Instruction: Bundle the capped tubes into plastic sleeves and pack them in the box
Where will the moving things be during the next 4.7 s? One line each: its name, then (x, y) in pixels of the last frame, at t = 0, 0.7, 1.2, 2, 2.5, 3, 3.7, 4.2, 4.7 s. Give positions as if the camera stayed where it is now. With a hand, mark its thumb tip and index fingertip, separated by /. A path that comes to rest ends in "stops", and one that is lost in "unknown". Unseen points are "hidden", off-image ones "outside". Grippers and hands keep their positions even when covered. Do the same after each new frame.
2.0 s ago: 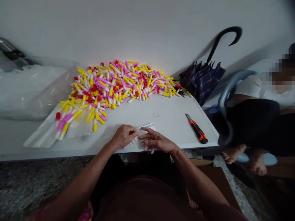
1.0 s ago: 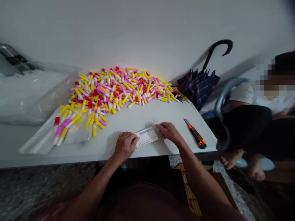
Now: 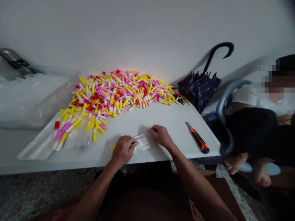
white tube with yellow cap: hidden (147, 103) (159, 131) (144, 138) (142, 143) (140, 145) hidden hidden hidden
white tube with pink cap: hidden hidden hidden hidden hidden hidden hidden (106, 128) (117, 125)
right hand: (149, 128)/(149, 131) (146, 104)/(147, 107) (164, 132)/(164, 133) (145, 141)/(144, 140) (146, 144)/(143, 145) (146, 147)/(145, 140) (146, 150)/(146, 146) (103, 127)/(109, 130) (123, 124)/(124, 126)

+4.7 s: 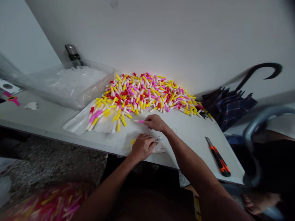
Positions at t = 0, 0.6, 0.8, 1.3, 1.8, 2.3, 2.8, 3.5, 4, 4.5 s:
white tube with pink cap: (139, 122) (179, 139) (174, 138) (174, 144) (159, 145) (159, 146) hidden hidden hidden hidden
right hand: (145, 122)/(145, 124) (181, 133)/(183, 135) (174, 134)/(176, 137) (179, 149)/(179, 151) (162, 147)/(160, 148) (165, 151)/(164, 144) (161, 154)/(160, 140) (164, 149)/(161, 135) (204, 111)/(205, 111) (202, 108)/(202, 107)

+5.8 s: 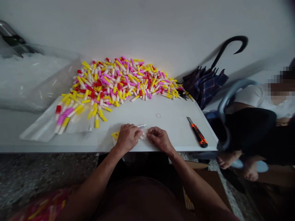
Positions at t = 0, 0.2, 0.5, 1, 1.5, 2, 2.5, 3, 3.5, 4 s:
clear plastic sleeve of capped tubes: (129, 136) (128, 136) (128, 136) (126, 136) (128, 137) (126, 143) (129, 150) (134, 156) (137, 147) (184, 154)
white printed card: (143, 130) (143, 131) (142, 130) (141, 130) (141, 129) (137, 128) (139, 132) (149, 123) (161, 118) (161, 118)
white tube with yellow cap: hidden hidden hidden (131, 134) (133, 135) (132, 140) (133, 146) (136, 151) (137, 145) (182, 156)
white tube with pink cap: hidden hidden hidden (135, 133) (136, 134) (134, 137) (136, 143) (138, 147) (138, 140) (184, 152)
white tube with red cap: (144, 133) (143, 134) (141, 133) (138, 132) (139, 132) (137, 135) (140, 140) (141, 142) (142, 134) (189, 150)
left hand: (141, 131)/(140, 133) (141, 131)/(140, 134) (141, 130)/(140, 133) (124, 114)/(124, 117) (133, 125)/(129, 125) (137, 128)/(132, 132) (140, 136)/(138, 137) (141, 139)/(139, 142) (140, 131)/(140, 134) (167, 139)/(166, 139)
right hand: (147, 134)/(149, 133) (148, 136)/(146, 131) (144, 142)/(145, 128) (143, 139)/(144, 128) (143, 138)/(145, 127) (142, 136)/(142, 128) (145, 130)/(146, 135) (160, 108)/(161, 116) (154, 129)/(150, 136) (203, 147)/(194, 152)

